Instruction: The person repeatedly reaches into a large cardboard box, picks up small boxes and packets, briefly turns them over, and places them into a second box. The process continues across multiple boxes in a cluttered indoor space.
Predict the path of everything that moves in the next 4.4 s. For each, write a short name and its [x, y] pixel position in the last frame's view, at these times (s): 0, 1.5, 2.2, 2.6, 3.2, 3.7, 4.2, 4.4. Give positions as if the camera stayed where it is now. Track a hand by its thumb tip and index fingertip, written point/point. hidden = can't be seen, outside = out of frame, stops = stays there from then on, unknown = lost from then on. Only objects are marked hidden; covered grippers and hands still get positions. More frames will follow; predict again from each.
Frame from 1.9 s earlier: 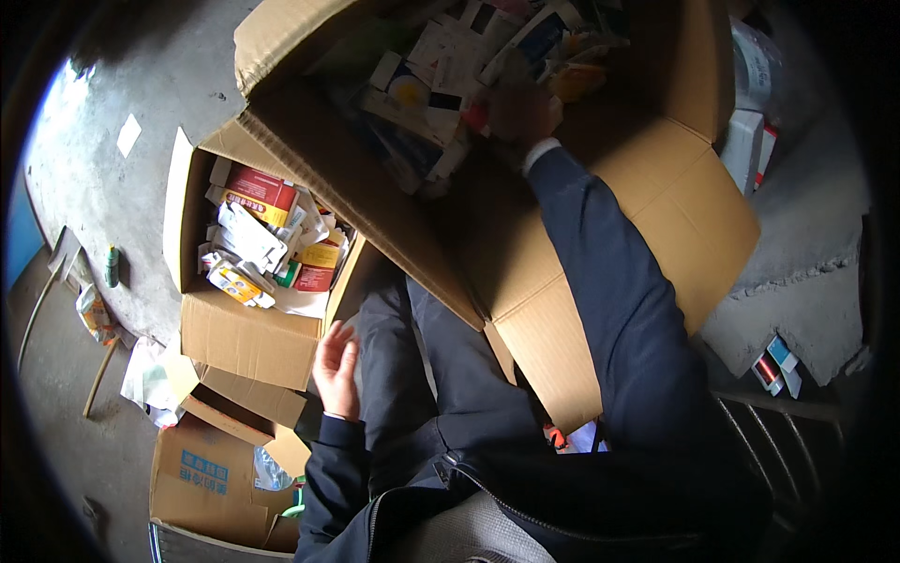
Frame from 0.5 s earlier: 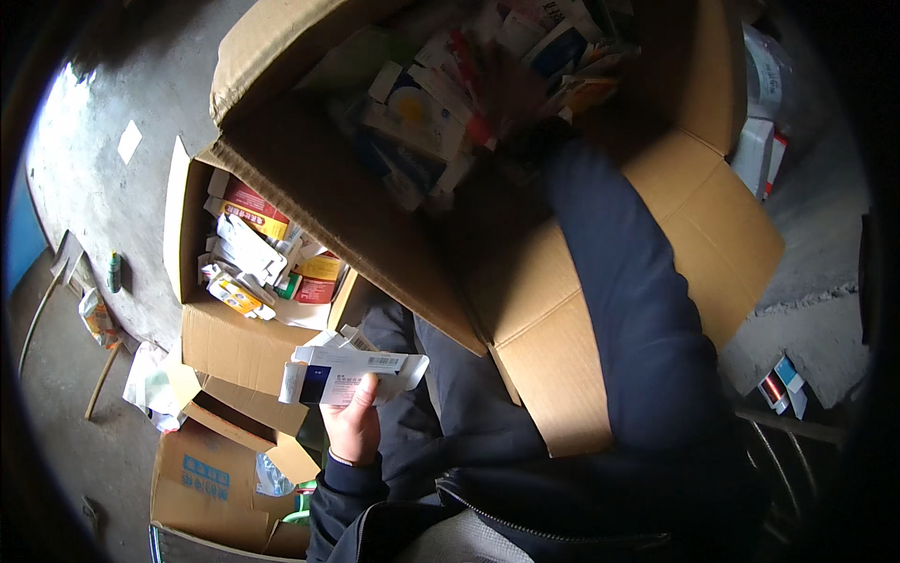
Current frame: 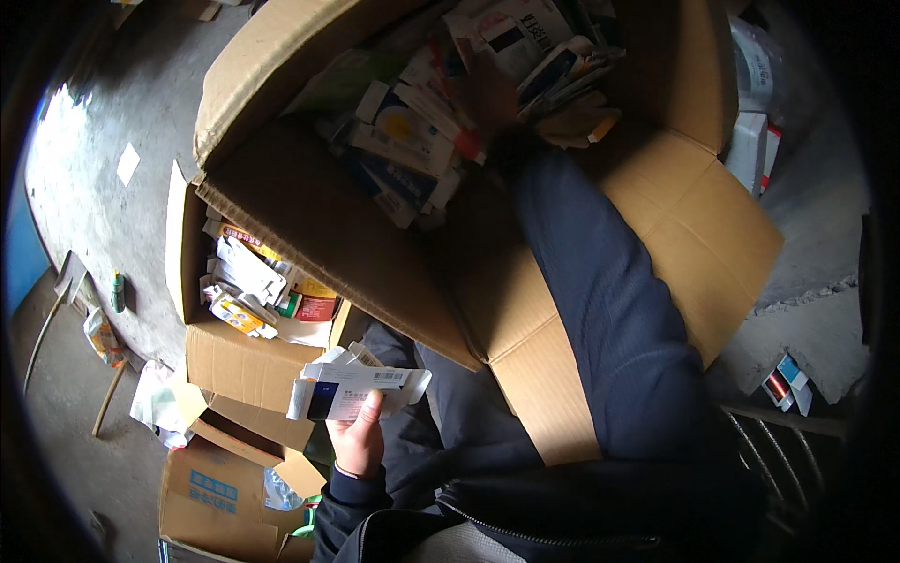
flattened white carton with navy patch: [357, 391] [329, 400] [312, 399] [336, 407] [338, 408] [334, 414] [349, 439] [306, 415]
flattened pale yellow and white cartons: hidden [310, 351] [281, 352] [312, 362] [316, 363] [307, 366] [347, 425] [293, 383]
flattened pink and white carton: hidden hidden hidden hidden hidden [523, 133] [325, 435] [312, 384]
left hand: [371, 396]/[358, 373] [348, 408]/[327, 382] [328, 417]/[258, 370] [351, 424]/[336, 396] [355, 423]/[338, 395] [341, 430]/[327, 393] [377, 454]/[362, 407] [322, 419]/[307, 392]
right hand: [460, 69]/[472, 64] [422, 126]/[440, 132] [525, 147]/[520, 116] [458, 127]/[483, 125] [458, 142]/[469, 128] [538, 125]/[523, 112] [381, 429]/[374, 398] [355, 405]/[352, 362]

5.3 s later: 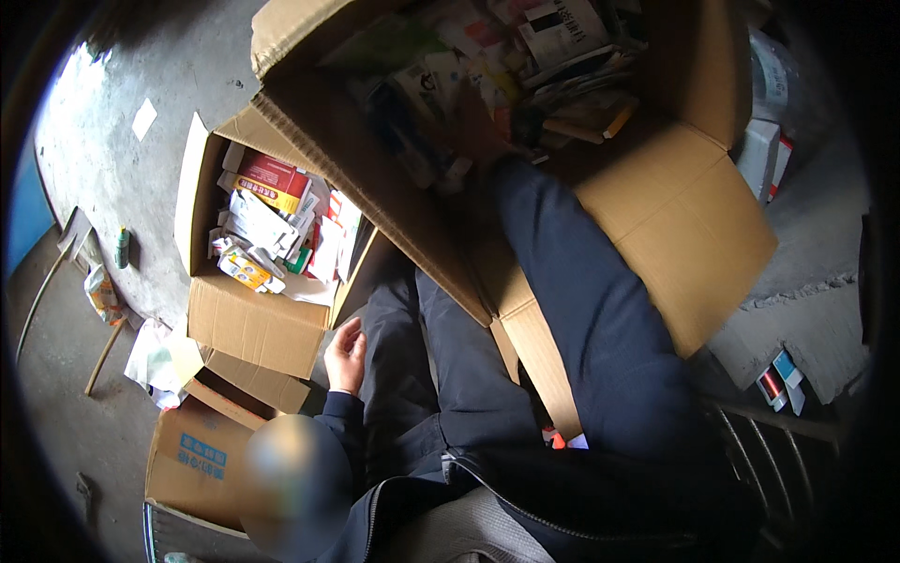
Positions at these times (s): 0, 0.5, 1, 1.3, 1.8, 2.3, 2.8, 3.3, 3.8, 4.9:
green and white medicine carton with portrait: hidden [499, 81] [301, 267] [292, 304] [299, 321] [303, 323] [315, 318] [327, 256] [338, 338] [284, 248]
white carton with blue mark and yellow circle: hidden hidden [262, 219] [263, 258] [277, 275] [288, 271] [296, 314] [303, 347] [317, 338] [317, 220]
left hand: [362, 335]/[357, 320] [375, 315]/[372, 291] [275, 306]/[286, 271] [291, 333]/[292, 292] [308, 337]/[311, 303] [316, 335]/[319, 309] [317, 337]/[307, 323] [292, 358]/[290, 347] [303, 354]/[297, 338] [370, 337]/[338, 309]
right hand: [422, 127]/[461, 81] [523, 104]/[512, 78] [430, 270]/[426, 237] [367, 312]/[363, 279] [360, 328]/[354, 293] [360, 333]/[354, 303] [365, 301]/[370, 255] [370, 264]/[371, 251] [350, 325]/[352, 312] [430, 143]/[448, 113]

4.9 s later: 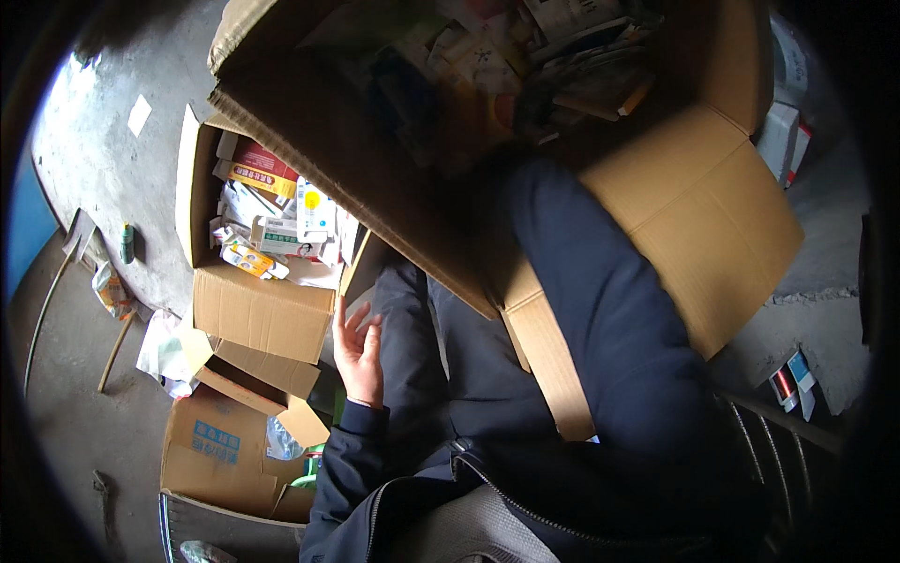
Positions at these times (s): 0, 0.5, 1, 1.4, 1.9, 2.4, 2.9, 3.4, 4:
blue and white carton with blue oval: hidden hidden [505, 89] [348, 299] [322, 314] [334, 307] [340, 303] [345, 269] [357, 300]
bunch of dark blue and white cartons: hidden hidden hidden hidden hidden hidden [497, 83] [458, 200] [402, 241]
left hand: [372, 326]/[340, 297] [373, 322]/[345, 293] [364, 312]/[350, 280] [362, 359]/[342, 302] [312, 332]/[311, 315] [323, 330]/[324, 311] [330, 331]/[327, 310] [333, 327]/[333, 297] [340, 334]/[334, 305]
right hand: [432, 120]/[451, 87] [403, 112]/[431, 92] [520, 95]/[534, 80] [399, 326]/[395, 281] [452, 83]/[457, 70] [411, 126]/[403, 105] [514, 82]/[499, 70] [481, 258]/[451, 221] [405, 303]/[397, 287]

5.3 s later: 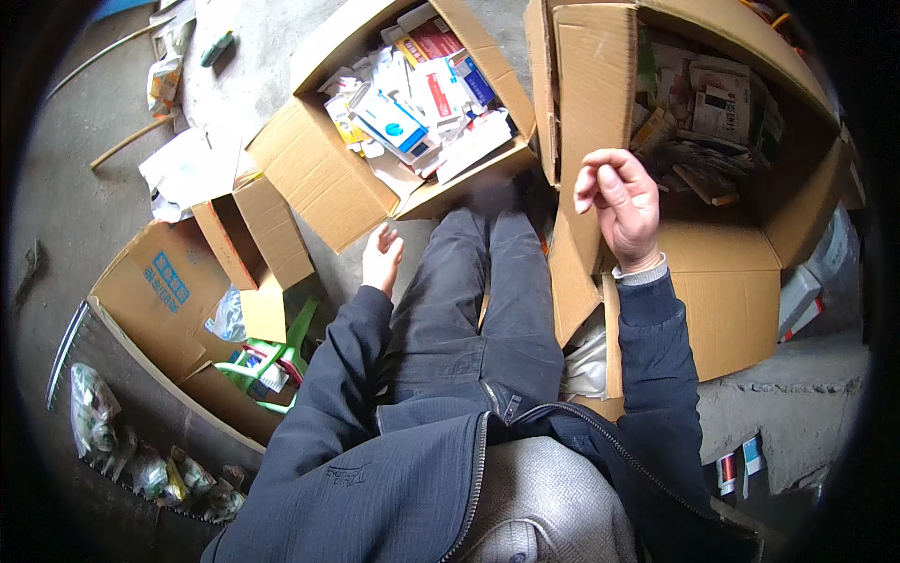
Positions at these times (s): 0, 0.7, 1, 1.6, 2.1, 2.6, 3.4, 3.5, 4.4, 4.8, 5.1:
narrow white carton with pink end: hidden [600, 137] [595, 125] [650, 158] [436, 205] [464, 194] [437, 131] stops
bunch of green, white and orange cartons: hidden hidden hidden hidden hidden hidden hidden hidden hidden [662, 70] [686, 127]
left hand: [399, 239]/[386, 224] [466, 246]/[477, 252] [508, 255]/[518, 254] [583, 213]/[580, 190] [442, 187]/[438, 179] [483, 201]/[479, 174] [462, 188]/[452, 161] [468, 190]/[460, 164] [499, 237]/[497, 214] [483, 240]/[481, 219] [520, 222]/[521, 195]
right hand: [609, 170]/[588, 159] [630, 162]/[633, 160] [599, 143]/[603, 148] [696, 192]/[660, 151] [575, 238]/[580, 248] [595, 142]/[597, 135] [639, 158]/[642, 148] [648, 164]/[650, 153] [631, 103]/[652, 111] [649, 84]/[662, 71] [695, 134]/[688, 119]

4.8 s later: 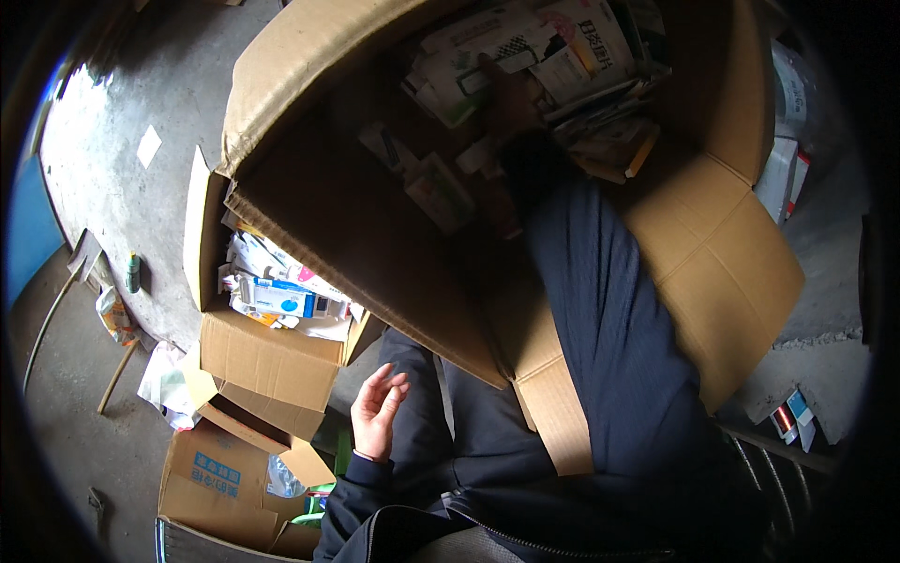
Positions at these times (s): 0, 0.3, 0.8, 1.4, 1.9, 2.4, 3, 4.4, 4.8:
bunch of green, white and orange cartons: [481, 59] [538, 115] [504, 185] [414, 370] [395, 380] [309, 391] [294, 377] hidden hidden
left hand: [397, 391]/[389, 367] [403, 383]/[392, 351] [527, 403]/[436, 284] [352, 448]/[333, 430] [346, 455]/[315, 428] [336, 457]/[324, 436] [291, 444]/[298, 421] [400, 395]/[397, 376] [414, 394]/[356, 325]
right hand: [477, 87]/[482, 59] [554, 120]/[537, 102] [542, 208]/[503, 176] [419, 508]/[388, 483] [372, 473]/[333, 467] [353, 511]/[313, 431] [284, 409]/[303, 393] [480, 203]/[481, 191] [439, 303]/[446, 282]

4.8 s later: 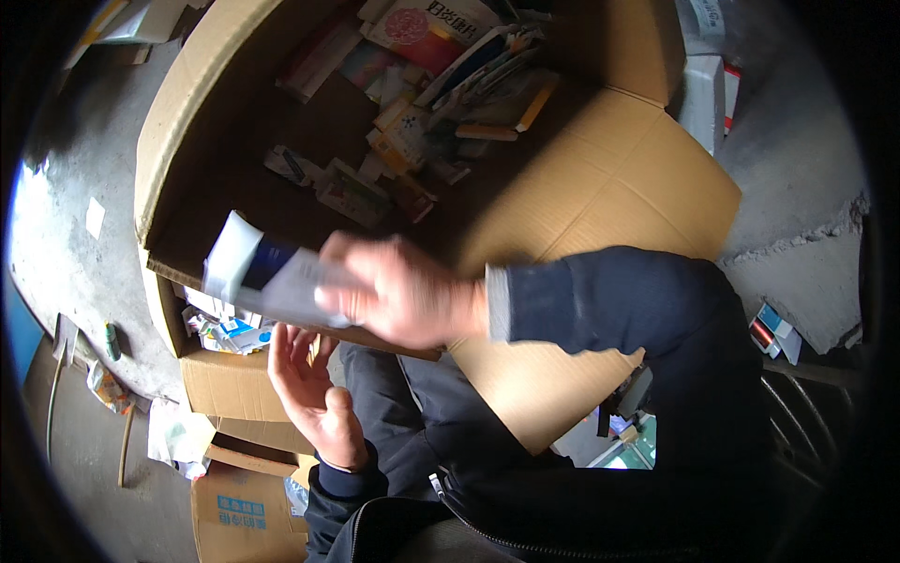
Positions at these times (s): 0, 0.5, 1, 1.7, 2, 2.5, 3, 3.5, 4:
white carton with navy stripe: [281, 277] [298, 388] [324, 389] [280, 413] [275, 449] [285, 425] [272, 436] [256, 427] hidden
bunch of yellow, white and blue flattened cartons: [492, 87] [482, 86] [477, 104] [464, 244] [314, 415] [326, 409] [319, 388] [309, 365] [269, 346]
left hand: [335, 381]/[281, 332] [298, 398]/[289, 381] [328, 399]/[310, 384] [277, 436]/[286, 399] [273, 456]/[277, 422] [274, 437]/[286, 405] [267, 442]/[271, 427] [270, 433]/[269, 418] [245, 409]/[254, 379]
right hand: [331, 298]/[338, 278] [483, 85]/[464, 44] [485, 86]/[480, 68] [505, 256]/[452, 208] [330, 428]/[311, 386] [328, 397]/[319, 380] [334, 385]/[321, 370] [331, 366]/[318, 349] [280, 336]/[269, 324]

